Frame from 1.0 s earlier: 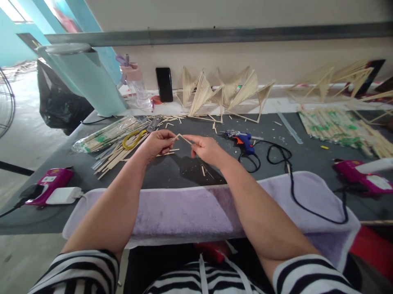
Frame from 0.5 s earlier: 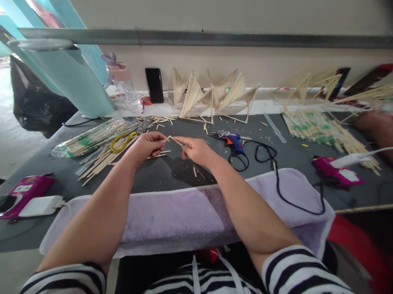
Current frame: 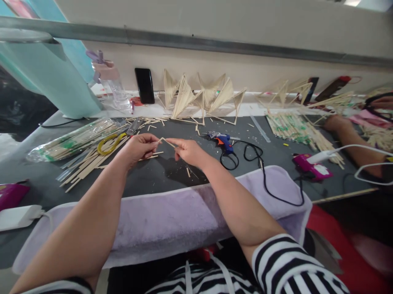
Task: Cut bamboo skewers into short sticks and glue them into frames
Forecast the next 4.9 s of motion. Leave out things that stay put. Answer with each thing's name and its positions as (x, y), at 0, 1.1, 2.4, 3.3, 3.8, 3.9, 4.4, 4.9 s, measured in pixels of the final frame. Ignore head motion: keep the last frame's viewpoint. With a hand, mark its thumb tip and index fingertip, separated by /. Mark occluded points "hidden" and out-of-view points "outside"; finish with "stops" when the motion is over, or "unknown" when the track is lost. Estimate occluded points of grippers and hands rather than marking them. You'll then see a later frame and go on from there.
long bamboo stick: (180, 152) (179, 151) (181, 153) (181, 156) (181, 155) (180, 155) (180, 155) (182, 160)
short bamboo stick: (158, 143) (159, 142) (160, 145) (161, 146) (161, 147) (161, 147) (161, 146) (164, 149)
left hand: (161, 145)/(160, 144) (162, 145)/(161, 145) (163, 148)/(161, 147) (165, 148)/(162, 144) (163, 150)/(163, 145) (163, 150)/(163, 145) (163, 150)/(164, 145) (167, 151)/(166, 148)

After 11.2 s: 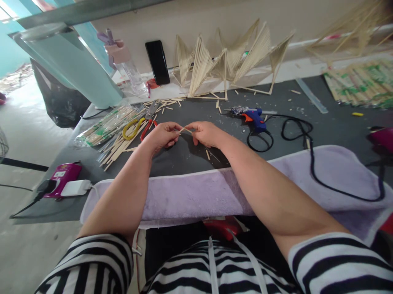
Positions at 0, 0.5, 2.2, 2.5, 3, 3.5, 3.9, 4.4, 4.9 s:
long bamboo stick: (201, 143) (202, 140) (202, 139) (202, 139) (204, 144) (208, 147) stops

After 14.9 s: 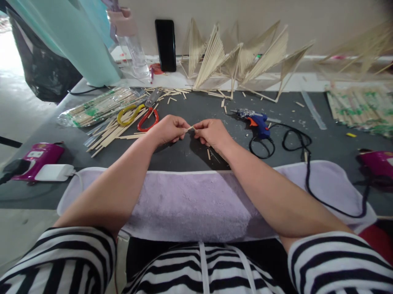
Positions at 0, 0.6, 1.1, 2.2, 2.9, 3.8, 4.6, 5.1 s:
short bamboo stick: (189, 128) (189, 128) (189, 129) (189, 128) (189, 128) (188, 126) (187, 119) (189, 121)
left hand: (189, 133)/(192, 132) (189, 133)/(192, 132) (189, 134)/(193, 132) (190, 133)/(193, 133) (191, 133)/(192, 132) (189, 131)/(193, 126) (189, 120)/(190, 122) (190, 119)/(191, 124)
right hand: (194, 133)/(191, 130) (194, 133)/(191, 130) (194, 133)/(191, 130) (195, 133)/(191, 129) (194, 133)/(191, 129) (195, 130)/(193, 126) (268, 106)/(267, 109) (250, 122)/(262, 125)

